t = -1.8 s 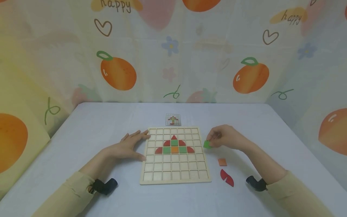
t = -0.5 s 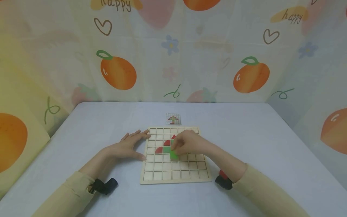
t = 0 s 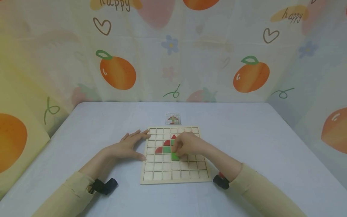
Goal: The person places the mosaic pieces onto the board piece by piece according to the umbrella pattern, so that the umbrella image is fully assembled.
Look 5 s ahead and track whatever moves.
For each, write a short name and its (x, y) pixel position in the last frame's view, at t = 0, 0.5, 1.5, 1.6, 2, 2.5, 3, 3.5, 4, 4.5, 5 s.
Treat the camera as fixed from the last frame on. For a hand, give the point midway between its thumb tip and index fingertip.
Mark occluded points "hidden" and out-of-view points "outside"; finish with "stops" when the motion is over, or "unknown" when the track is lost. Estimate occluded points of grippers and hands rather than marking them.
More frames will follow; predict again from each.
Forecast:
orange square tile: (223, 161) (223, 161) (223, 161) (223, 161) (223, 161) (223, 161) (223, 162) (223, 160) (220, 156) (212, 153) (199, 152)
right hand: (172, 153) (172, 153) (199, 142) (203, 143) (213, 148) (219, 158) (219, 161) (219, 158) (217, 153) (209, 150) (194, 150)

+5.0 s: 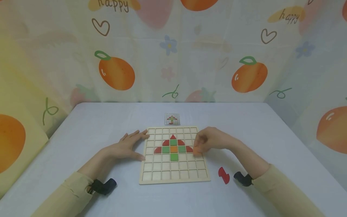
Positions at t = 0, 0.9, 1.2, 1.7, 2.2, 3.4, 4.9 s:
orange square tile: (197, 152) (176, 163) (176, 164) stops
right hand: (193, 150) (173, 158) (172, 161) (171, 162) (174, 160) (215, 167) (221, 172)

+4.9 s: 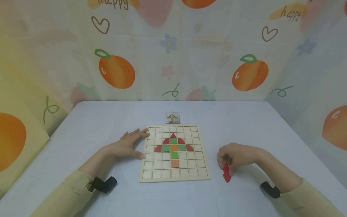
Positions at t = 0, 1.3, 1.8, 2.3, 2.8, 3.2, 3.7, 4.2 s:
red quarter-circle tile: (226, 169) (226, 157) (210, 146) (191, 153) (176, 167) (175, 172) stops
right hand: (221, 170) (222, 157) (204, 148) (185, 151) (173, 164) (172, 168) (173, 170) (181, 162)

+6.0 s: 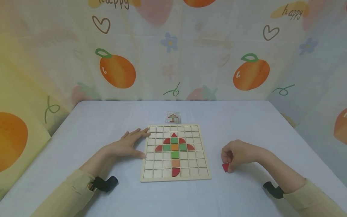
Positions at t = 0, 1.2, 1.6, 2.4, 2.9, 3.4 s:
red quarter-circle tile: (226, 167) (209, 158) (196, 156) (168, 168) (168, 173) (168, 172)
right hand: (223, 167) (206, 160) (189, 158) (163, 165) (161, 171) (161, 171)

